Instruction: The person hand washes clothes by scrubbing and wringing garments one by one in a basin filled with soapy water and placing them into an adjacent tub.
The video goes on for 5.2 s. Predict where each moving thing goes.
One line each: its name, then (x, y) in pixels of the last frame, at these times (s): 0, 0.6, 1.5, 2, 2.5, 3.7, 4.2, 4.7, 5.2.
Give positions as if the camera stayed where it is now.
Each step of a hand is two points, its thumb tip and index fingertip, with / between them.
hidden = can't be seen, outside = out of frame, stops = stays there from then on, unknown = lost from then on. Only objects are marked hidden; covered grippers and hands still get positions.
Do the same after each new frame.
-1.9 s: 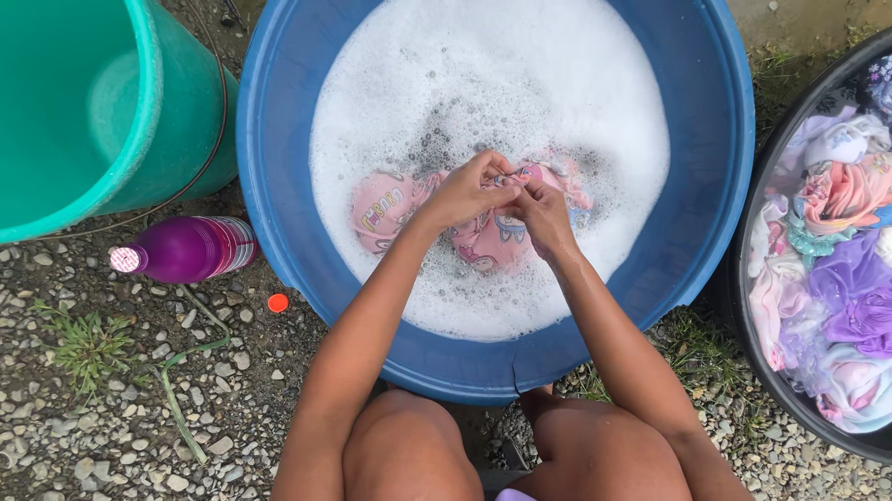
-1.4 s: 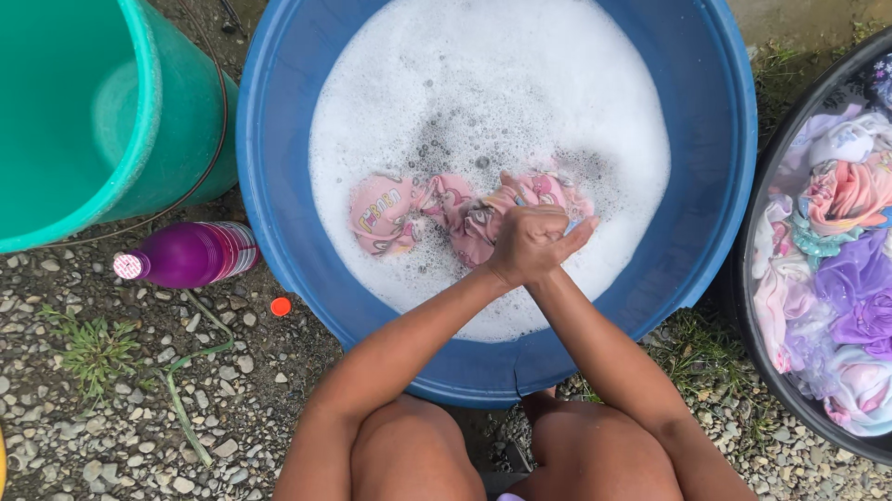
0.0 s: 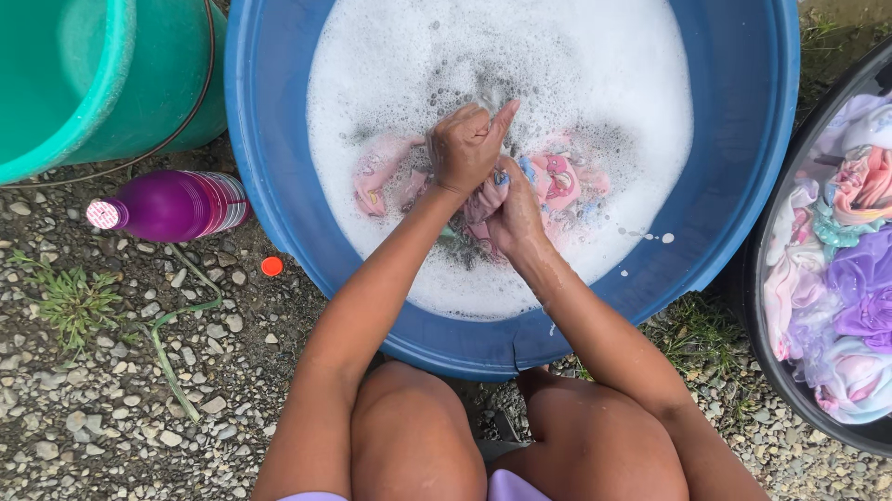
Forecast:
pink printed garment: (502, 188) (477, 188) (547, 150) (560, 116) (487, 159) (566, 70) (498, 114) (502, 116) (495, 128)
left hand: (523, 118)/(492, 152) (446, 136)/(419, 125) (544, 134)/(535, 133) (587, 134)/(570, 128) (454, 158)/(454, 118) (485, 91)/(479, 28) (395, 55)/(459, 36) (422, 78)/(448, 80) (423, 84)/(473, 62)
right hand: (514, 171)/(496, 167) (477, 215)/(488, 174) (565, 180)/(545, 175) (576, 108)/(553, 104) (521, 173)/(530, 137) (639, 51)/(628, 24) (555, 100)/(549, 52) (577, 80)/(548, 77) (550, 110)/(539, 77)

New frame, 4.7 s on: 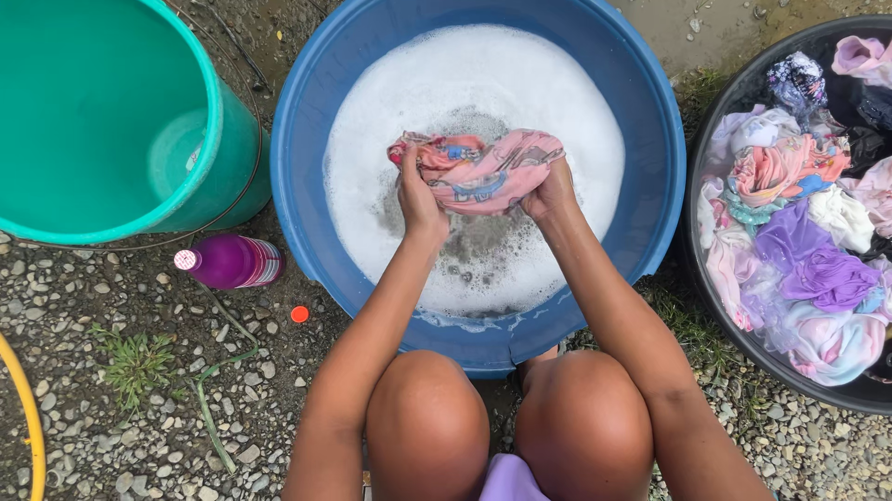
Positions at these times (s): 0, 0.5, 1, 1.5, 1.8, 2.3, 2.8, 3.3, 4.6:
pink printed garment: (481, 170) (477, 173) (478, 189) (514, 206) (542, 273) (610, 276) (781, 229) (795, 215) (769, 257)
left hand: (419, 150)/(438, 151) (419, 150)/(453, 135) (445, 154)/(450, 146) (528, 207)/(508, 183) (562, 295)/(554, 282) (594, 306)/(605, 301) (712, 257)/(745, 232) (744, 250)/(759, 218) (687, 232)/(684, 226)
right hand: (531, 138)/(510, 140) (509, 155)/(499, 136) (491, 176)/(460, 183) (490, 177)/(476, 191) (472, 249)/(493, 247) (590, 228)/(581, 239) (730, 252)/(782, 230) (761, 220)/(800, 215) (754, 317)/(767, 295)

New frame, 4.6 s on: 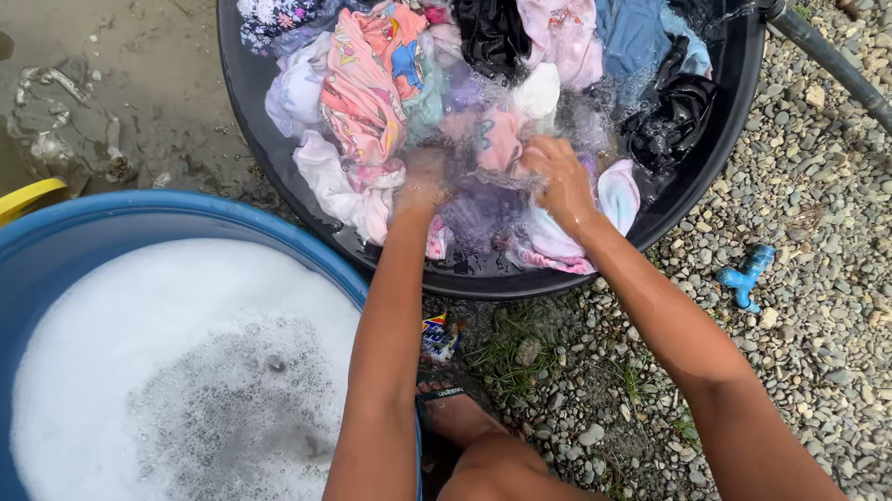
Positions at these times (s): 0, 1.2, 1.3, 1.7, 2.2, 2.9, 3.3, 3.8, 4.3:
pink printed garment: (488, 139) (454, 195) stops
mint green cartoon-print garment: hidden hidden hidden hidden hidden (268, 476) (259, 456) (302, 443) (249, 431)
left hand: (439, 170)/(436, 164) (380, 263)/(377, 253) (338, 306)/(330, 294) (289, 464)/(265, 454) (350, 434)/(345, 425) (168, 499)/(200, 487) outside (288, 439)/(290, 427) (225, 480)/(227, 465)
right hand: (539, 190)/(523, 166) (377, 264)/(390, 262) (331, 318)/(341, 308) (340, 456)/(319, 437) (383, 399)/(375, 388) (302, 440)/(317, 423) (313, 421)/(306, 397) (308, 454)/(303, 448) (221, 388)/(222, 391)

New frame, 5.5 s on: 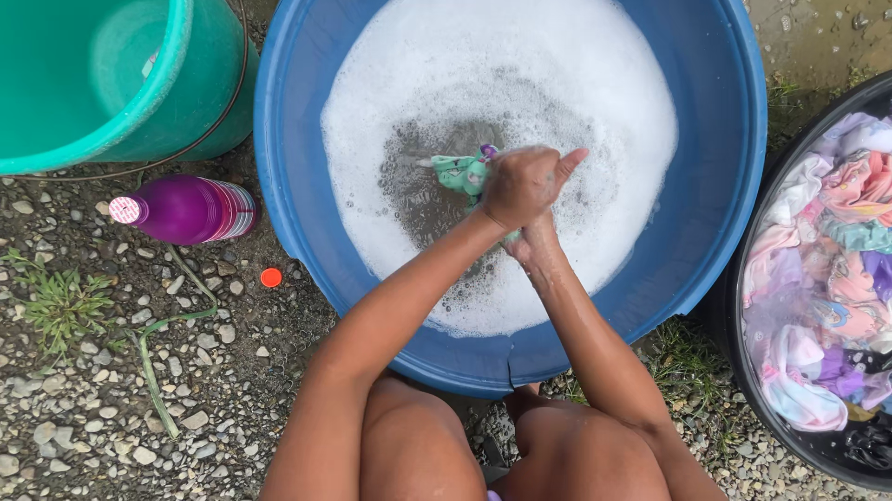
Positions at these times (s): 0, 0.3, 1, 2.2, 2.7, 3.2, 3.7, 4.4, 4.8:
mint green cartoon-print garment: (474, 178) (579, 168) (561, 238) (493, 177) (487, 188) (503, 166) (561, 185) (491, 163) (518, 215)
left hand: (568, 153)/(533, 183) (523, 173)/(509, 173) (468, 188)/(474, 178) (588, 175)/(552, 205) (579, 164)/(542, 195) (475, 185)/(464, 173) (483, 174)/(477, 170) (600, 193)/(552, 216) (499, 143)/(480, 176)
right hand: (533, 174)/(512, 166) (652, 140)/(606, 130) (638, 225)/(579, 225) (529, 178)/(518, 170) (593, 180)/(554, 188) (555, 186)/(547, 171) (657, 167)/(591, 160) (537, 186)/(522, 186) (556, 191)/(532, 189)

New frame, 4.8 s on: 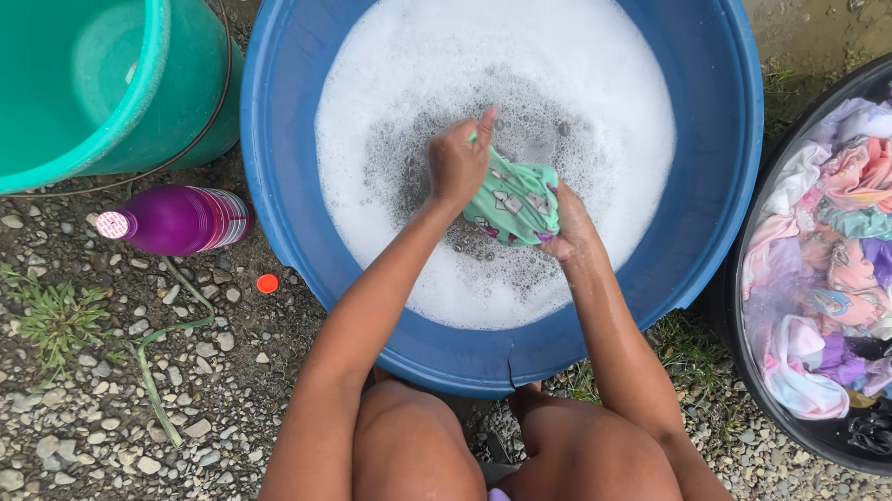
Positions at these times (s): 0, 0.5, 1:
mint green cartoon-print garment: (511, 198) (470, 175) (514, 170)
left hand: (490, 122)/(472, 158) (444, 221)/(430, 202) (463, 180)/(450, 166)
right hand: (550, 171)/(526, 170) (471, 222)/(472, 219) (595, 140)/(558, 137)

